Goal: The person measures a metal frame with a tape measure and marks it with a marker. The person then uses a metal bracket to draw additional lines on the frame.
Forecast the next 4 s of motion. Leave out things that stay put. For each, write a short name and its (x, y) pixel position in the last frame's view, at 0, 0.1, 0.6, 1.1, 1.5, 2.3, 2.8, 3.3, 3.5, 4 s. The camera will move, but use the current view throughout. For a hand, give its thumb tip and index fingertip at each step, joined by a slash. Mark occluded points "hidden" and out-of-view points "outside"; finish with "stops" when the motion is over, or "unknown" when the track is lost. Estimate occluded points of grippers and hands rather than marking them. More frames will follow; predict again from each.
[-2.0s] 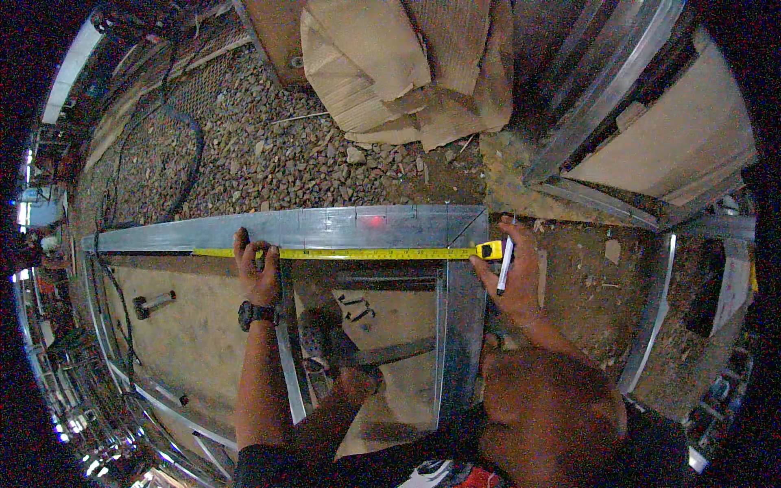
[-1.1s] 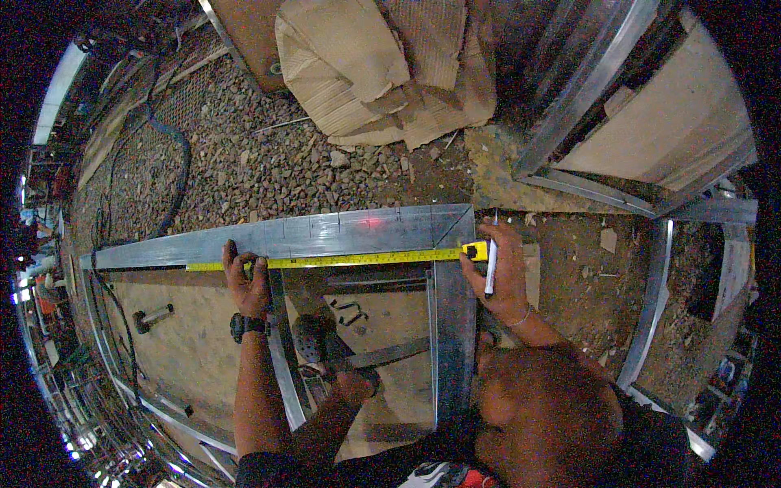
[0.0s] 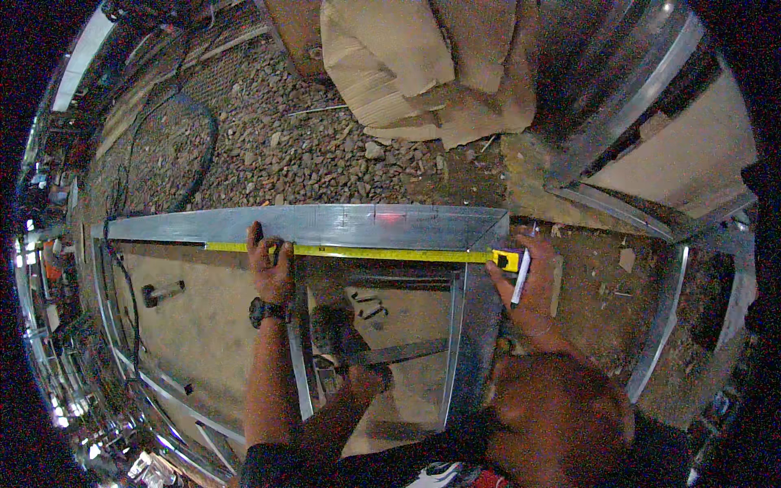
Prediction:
white marker pen: (521, 276) (520, 277) (518, 276) (515, 277) (512, 278) (512, 278) (512, 277) (537, 270) (540, 266) hidden
right hand: (494, 269)/(518, 239) (494, 268)/(518, 238) (496, 265)/(516, 238) (493, 264)/(514, 237) (491, 266)/(511, 239) (489, 268)/(509, 240) (490, 266)/(512, 240) (507, 259)/(535, 231) (509, 256)/(532, 229) unknown

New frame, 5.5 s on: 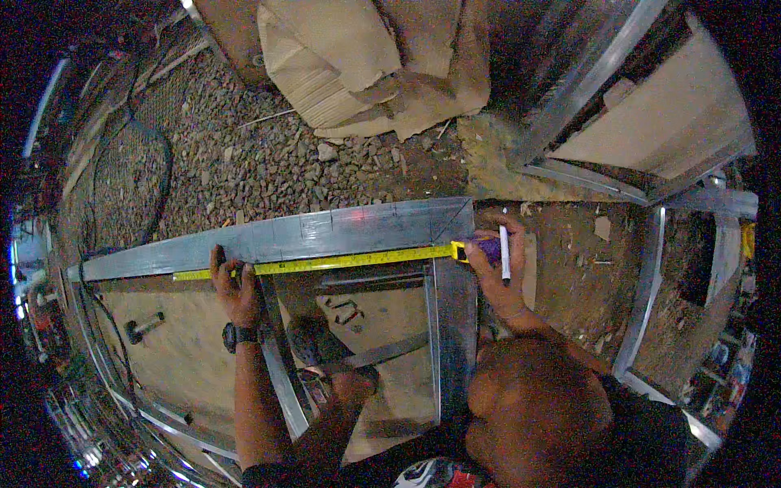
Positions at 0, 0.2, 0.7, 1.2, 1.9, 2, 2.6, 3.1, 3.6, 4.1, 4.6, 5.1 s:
white marker pen: (504, 254) (506, 253) (523, 252) (600, 140) outside (246, 482) (230, 193) (364, 269) (349, 271) stops
left hand: (246, 266)/(239, 264) (245, 268)/(238, 264) (247, 263)/(241, 259) (244, 273)/(237, 271) (256, 255)/(251, 252) (255, 256)/(249, 253) (261, 254)/(254, 250) stops
right hand: (472, 250)/(496, 219) (474, 251)/(493, 222) (509, 233)/(506, 205) (355, 277)/(313, 160) (125, 428)/(74, 358) (121, 439)/(73, 376) (200, 248)/(199, 183) (351, 261)/(326, 251) (358, 267)/(327, 264) (364, 268)/(325, 265) stops

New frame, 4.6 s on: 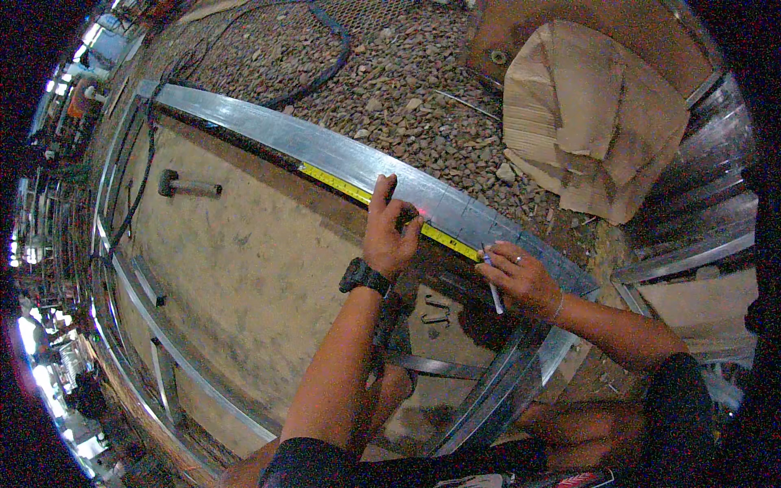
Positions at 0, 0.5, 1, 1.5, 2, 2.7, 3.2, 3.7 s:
white marker pen: (492, 283) (492, 283) (490, 283) (488, 284) (507, 274) (512, 248) (512, 244) (517, 242)
right hand: (503, 288)/(481, 267) (504, 289)/(482, 268) (500, 286)/(480, 268) (498, 289)/(478, 270) (497, 266)/(488, 246) (492, 266)/(505, 217) (491, 262)/(505, 212) (495, 251)/(507, 207)

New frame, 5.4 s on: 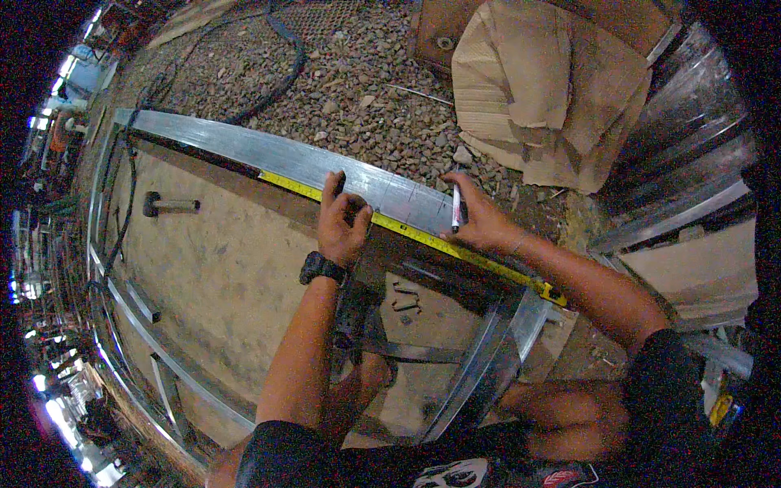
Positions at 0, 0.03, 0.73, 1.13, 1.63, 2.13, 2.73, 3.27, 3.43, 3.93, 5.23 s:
white marker pen: (455, 206) (455, 206) (477, 217) (450, 200) (489, 214) (497, 220) (479, 190) (481, 237) (483, 236) (481, 235) (484, 220)
right hand: (437, 233)/(445, 174) (437, 234)/(445, 175) (466, 247)/(475, 186) (434, 231)/(445, 169) (474, 249)/(485, 184) (485, 255)/(491, 193) (443, 180)/(438, 183) (449, 215)/(462, 232) (450, 217)/(465, 233) (451, 219)/(462, 231) (458, 201)/(458, 209)

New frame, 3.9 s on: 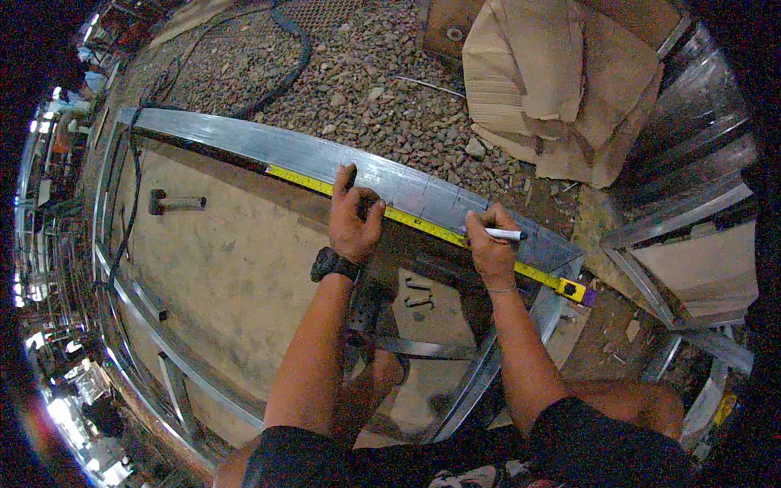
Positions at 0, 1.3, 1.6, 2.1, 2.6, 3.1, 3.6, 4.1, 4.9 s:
yellow and purple tape measure: (576, 292) (575, 291) (575, 292) (575, 292) (575, 292) (575, 292) (568, 286) (561, 283) (649, 266)
white marker pen: (498, 233) (501, 218) (500, 220) (500, 220) (499, 220) (500, 220) (575, 115) (562, 283) (659, 269)
left hand: (379, 204)/(373, 196) (380, 202)/(374, 194) (380, 203)/(374, 195) (380, 204)/(373, 196) (380, 204)/(374, 197) (379, 204)/(374, 196) (377, 201)/(369, 195) (375, 204)/(361, 185) outside
right hand: (468, 216)/(479, 229) (475, 199)/(475, 207) (475, 201)/(477, 210) (477, 200)/(477, 209) (477, 199)/(476, 209) (477, 199)/(476, 210) (542, 85)/(525, 80) (550, 295)/(554, 269) (642, 265)/(664, 242)

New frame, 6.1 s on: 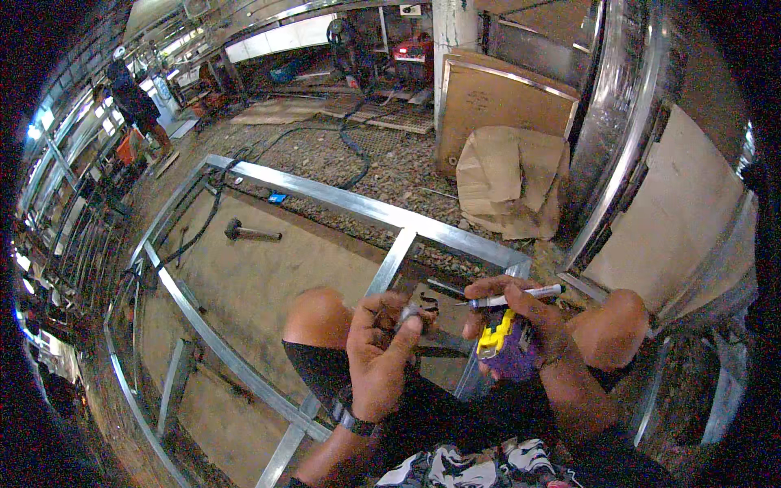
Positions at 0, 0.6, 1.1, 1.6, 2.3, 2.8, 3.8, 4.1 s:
yellow and purple tape measure: (508, 345) (461, 367) (454, 375) (438, 402) (345, 307) (302, 255) (392, 249) (392, 249)
white marker pen: (515, 296) (481, 327) (474, 335) (481, 379) (481, 263) (432, 320) (435, 249) (438, 246)
small marker cap: (411, 316) (406, 309) (416, 332) (428, 366) hidden hidden hidden hidden
small dark metal bracket: (428, 309) (428, 309) (428, 309) (428, 309) (428, 309) (426, 313) (425, 241) (424, 238)
left hand: (413, 321)/(407, 297) (389, 304)/(393, 286) (425, 330)/(419, 321) (410, 356)/(423, 325) (447, 432)/(465, 383) (279, 264)/(271, 252) (409, 245)/(406, 225) (415, 239)/(416, 227)
right hand: (514, 279)/(470, 294) (472, 316)/(436, 323) (478, 320)/(435, 314) (453, 366)/(416, 353) (465, 251)/(462, 261) (436, 325)/(432, 310) (427, 254)/(435, 245) (434, 251)/(437, 241)

